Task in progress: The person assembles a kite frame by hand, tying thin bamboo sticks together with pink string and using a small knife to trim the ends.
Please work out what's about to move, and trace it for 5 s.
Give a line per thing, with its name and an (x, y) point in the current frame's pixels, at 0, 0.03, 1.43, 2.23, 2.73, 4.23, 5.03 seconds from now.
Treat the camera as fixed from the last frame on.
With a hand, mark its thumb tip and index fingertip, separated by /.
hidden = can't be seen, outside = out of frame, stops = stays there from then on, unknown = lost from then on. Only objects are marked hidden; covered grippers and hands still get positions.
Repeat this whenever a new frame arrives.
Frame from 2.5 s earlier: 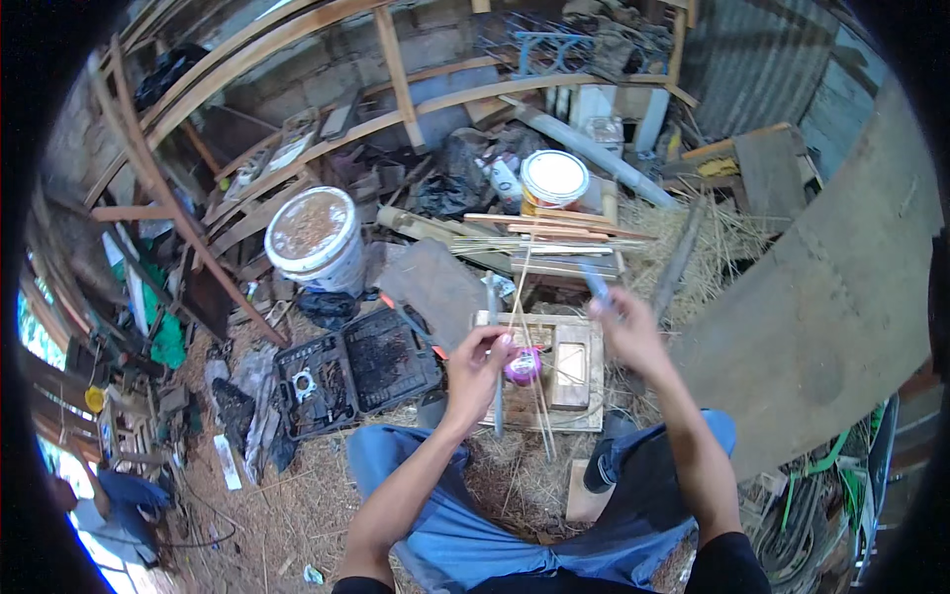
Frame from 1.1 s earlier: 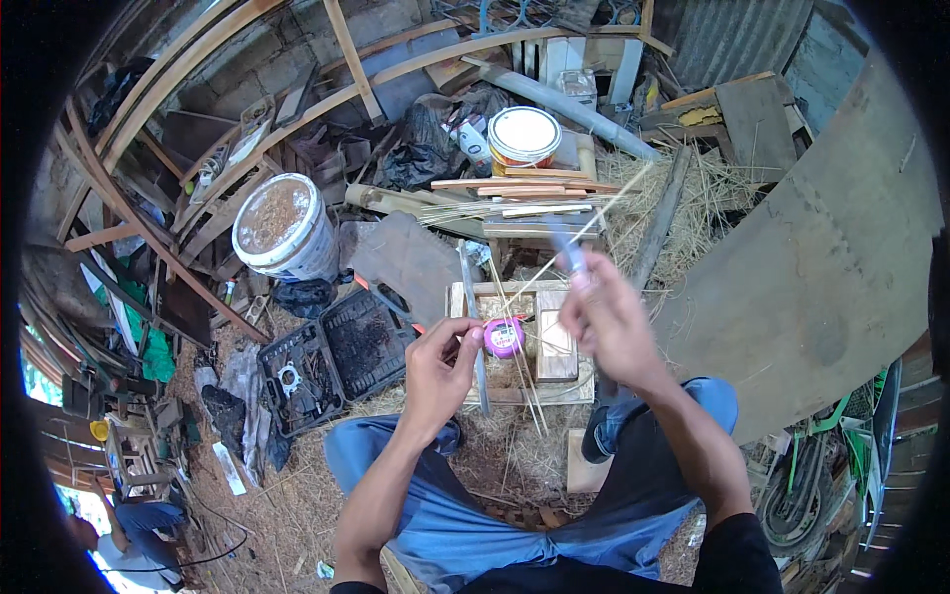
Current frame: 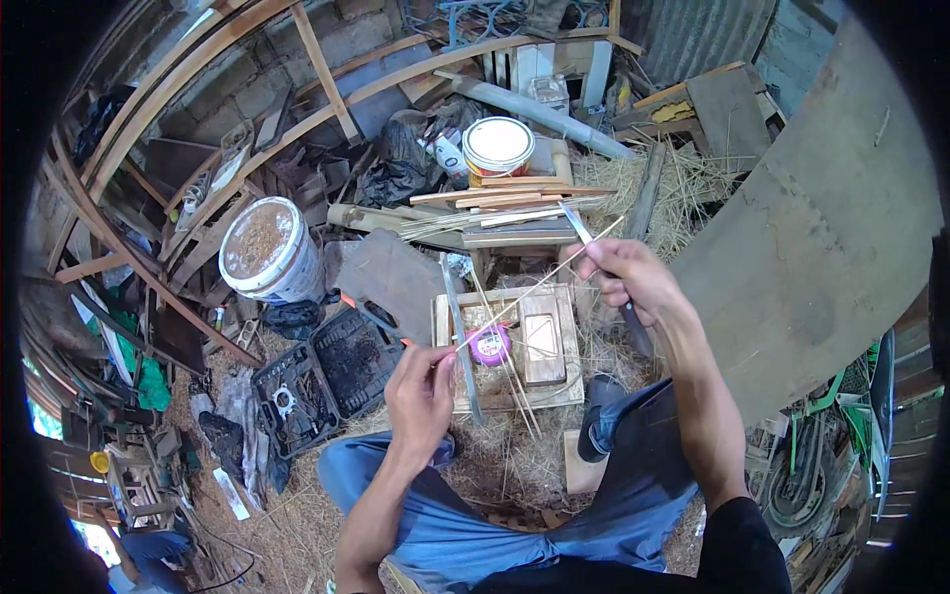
small knife with dark handle: (603, 267) (601, 267) (501, 329) (586, 229) (504, 340) (563, 295) (517, 340)
thin bamboo stick: (540, 282) (542, 280) (390, 255) (502, 278) (543, 248) (564, 267) (552, 247)
left hand: (453, 353)/(452, 347) (453, 354)/(452, 348) (449, 306)/(451, 303) (451, 330)/(449, 324) (476, 339)/(477, 333) (477, 355)/(479, 355) (470, 341)/(475, 332)
right hand: (591, 244)/(572, 254) (580, 252)/(562, 261) (498, 349)/(494, 336) (576, 247)/(566, 233) (494, 327)/(477, 329) (545, 276)/(532, 290) (505, 316)/(487, 327)

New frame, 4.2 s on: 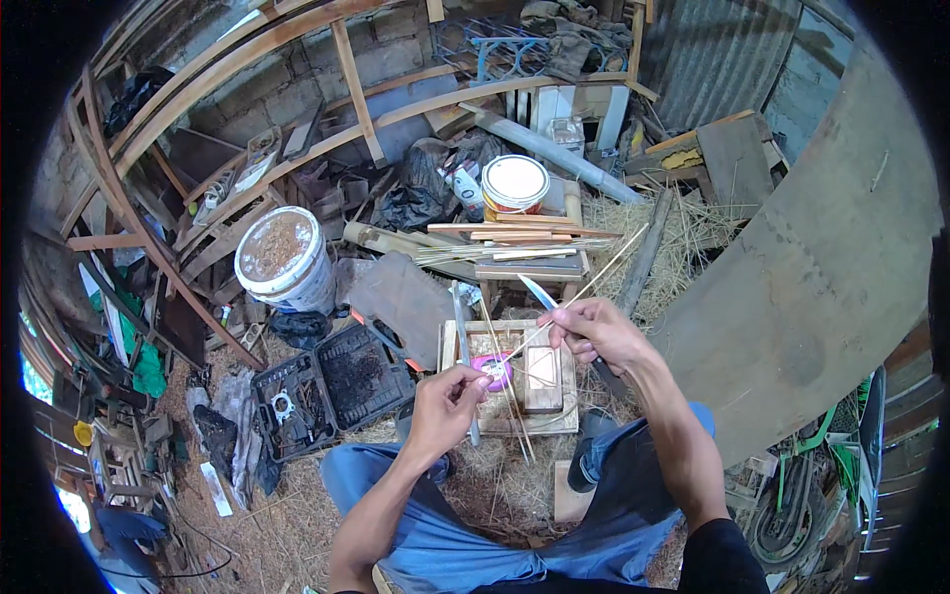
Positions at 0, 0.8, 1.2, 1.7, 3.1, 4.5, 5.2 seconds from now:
small knife with dark handle: (568, 327) (524, 365) (574, 320) (573, 322) (614, 290) (654, 279) (520, 344)
thin bamboo stick: (572, 301) (562, 282) (559, 301) (572, 306) (566, 303) (558, 316) (576, 288)
left hand: (485, 376)/(487, 376) (480, 362)/(485, 354) (472, 371)/(477, 367) (474, 372)/(479, 370) (468, 370)/(474, 371) (454, 378)/(457, 381) (480, 367)/(483, 363)
right hand: (554, 309)/(540, 321) (514, 342)/(497, 351) (560, 300)/(543, 307) (563, 299)/(550, 317) (600, 271)/(584, 283) (647, 251)/(633, 253) (517, 330)/(500, 329)

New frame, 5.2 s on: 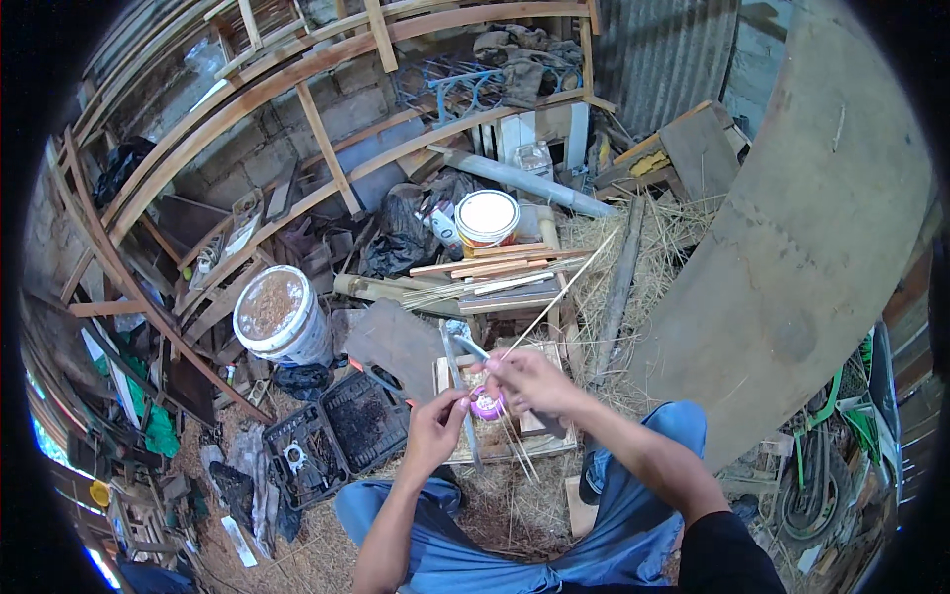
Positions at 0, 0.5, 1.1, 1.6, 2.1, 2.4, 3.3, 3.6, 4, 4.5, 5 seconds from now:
small knife with dark handle: (499, 371) (602, 295) (532, 351) (621, 289) (497, 377) (523, 366) (503, 381) (522, 369) (517, 369) (511, 369) (553, 331)
thin bamboo stick: (545, 312) (543, 334) (542, 325) (530, 347) (392, 294) (380, 337) (450, 361) (506, 368) (534, 312) (535, 306) (543, 321)
left hand: (467, 397)/(470, 393) (457, 405)/(464, 408) (467, 402)/(473, 405) (441, 410)/(446, 417) (455, 364)/(462, 358) (414, 352)/(421, 346) (431, 361)/(436, 363) (479, 390)/(473, 380) (469, 385)/(472, 382) (476, 391)/(481, 395) (473, 395)/(473, 393)
right hand: (493, 359)/(479, 360) (587, 277)/(571, 292) (527, 330)/(518, 347) (619, 262)/(607, 276) (488, 380)/(488, 373) (509, 384)/(510, 380) (508, 373)/(504, 365) (527, 361)/(520, 356) (506, 361)/(495, 328) (504, 354)/(486, 362) (541, 319)/(526, 333)

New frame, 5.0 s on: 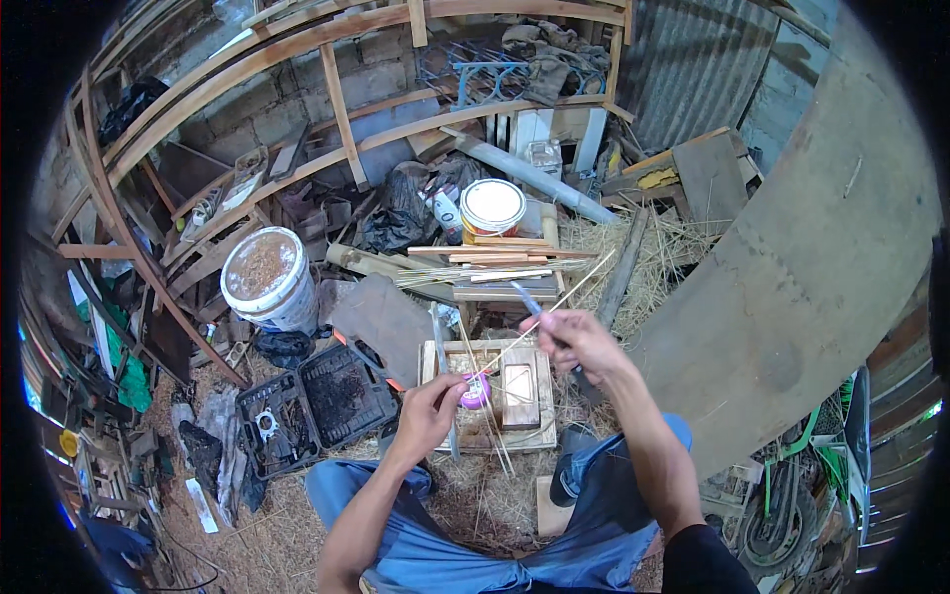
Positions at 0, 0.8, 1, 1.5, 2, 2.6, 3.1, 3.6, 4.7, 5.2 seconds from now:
small knife with dark handle: (551, 330) (555, 332) (576, 323) (651, 292) (540, 338) (641, 290) (577, 312) (578, 316) (679, 288) (596, 306)
thin bamboo stick: (542, 318) (543, 327) (542, 337) (525, 332) (536, 322) (521, 331) (519, 315) (523, 330) (495, 323) (524, 333)
left hand: (461, 384)/(461, 382) (457, 390)/(461, 391) (455, 393)/(458, 393) (432, 389)/(432, 397) (451, 390)/(452, 395) (435, 394)/(437, 399) (437, 383)/(435, 385) (429, 385)/(430, 383) (410, 383)/(412, 387) (430, 388)/(430, 391)
right hand: (541, 316)/(522, 328) (548, 318)/(531, 331) (569, 307)/(554, 321) (645, 262)/(624, 273) (534, 315)/(515, 316) (635, 264)/(619, 279) (587, 278)/(561, 278) (576, 283)/(560, 297) (681, 254)/(658, 255) (591, 279)/(571, 291)

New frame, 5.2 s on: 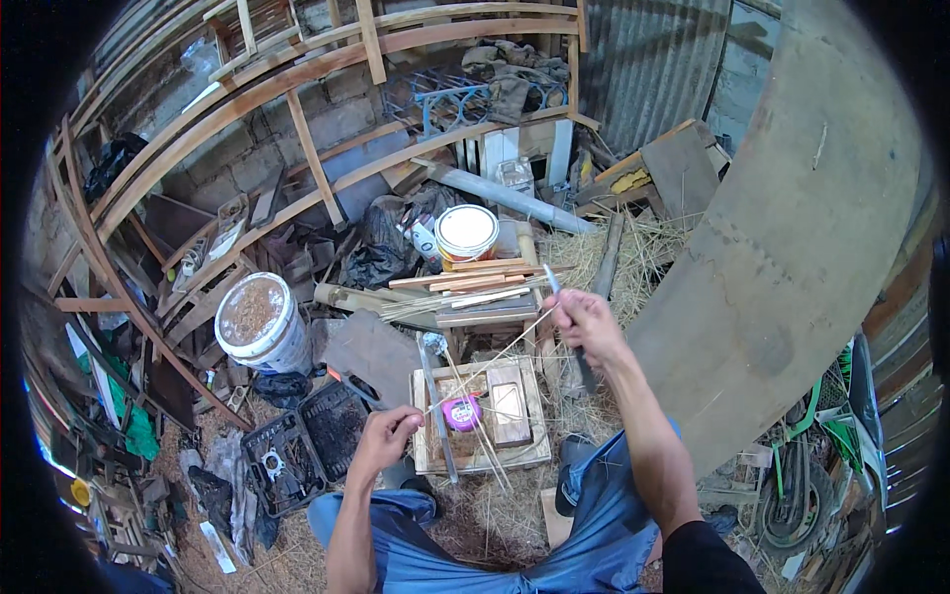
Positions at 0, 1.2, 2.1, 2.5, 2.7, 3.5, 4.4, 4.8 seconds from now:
small knife with dark handle: (568, 319) (491, 389) (536, 321) (494, 384) (532, 346) (555, 335) (526, 339) (499, 376)
thin bamboo stick: (502, 353) (362, 352) (444, 389) (451, 377) (444, 375) (443, 391) (498, 355) (502, 349)
left hand: (420, 414)/(422, 417) (402, 369)/(410, 365) (437, 396)/(437, 386) (433, 392)/(435, 384) (423, 390)/(423, 385) (418, 401)/(419, 397) (454, 410)/(462, 414) (455, 408)/(464, 415)
right hand: (560, 294)/(543, 307) (491, 399)/(491, 390) (529, 328)/(529, 319) (483, 358)/(468, 361) (517, 319)/(500, 325) (542, 307)/(532, 319) (513, 323)/(501, 327) (478, 372)/(474, 379)

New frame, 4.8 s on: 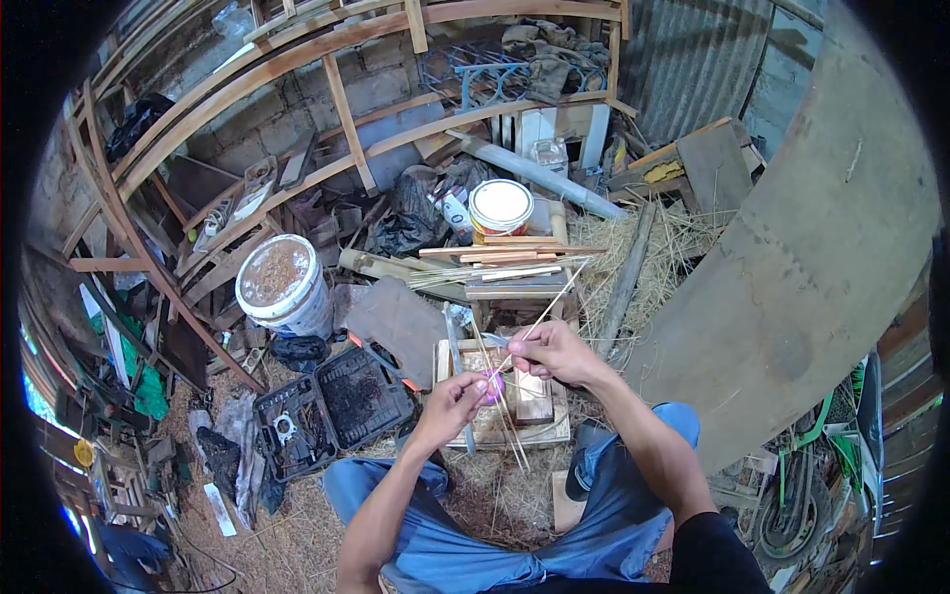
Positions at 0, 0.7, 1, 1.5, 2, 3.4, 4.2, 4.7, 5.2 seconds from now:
small knife with dark handle: (531, 349) (530, 346) (567, 330) (632, 291) (527, 346) (547, 333) (547, 332) (626, 297) (569, 318)
thin bamboo stick: (536, 322) (533, 327) (537, 335) (532, 332) (532, 324) (534, 331) (529, 332) (503, 316) (529, 329)
left hand: (484, 379)/(491, 386) (482, 384)/(487, 391) (483, 387)/(490, 396) (472, 391)/(477, 398) (476, 386)/(485, 394) (477, 388)/(480, 385) (473, 389)/(476, 389) stops
right hand: (510, 343)/(505, 351) (516, 334)/(508, 348) (547, 306)/(542, 321) (620, 259)/(609, 270) (512, 331)/(503, 343) (530, 314)/(524, 330) (537, 307)/(527, 323) (628, 257)/(605, 264) (563, 288)/(547, 297)

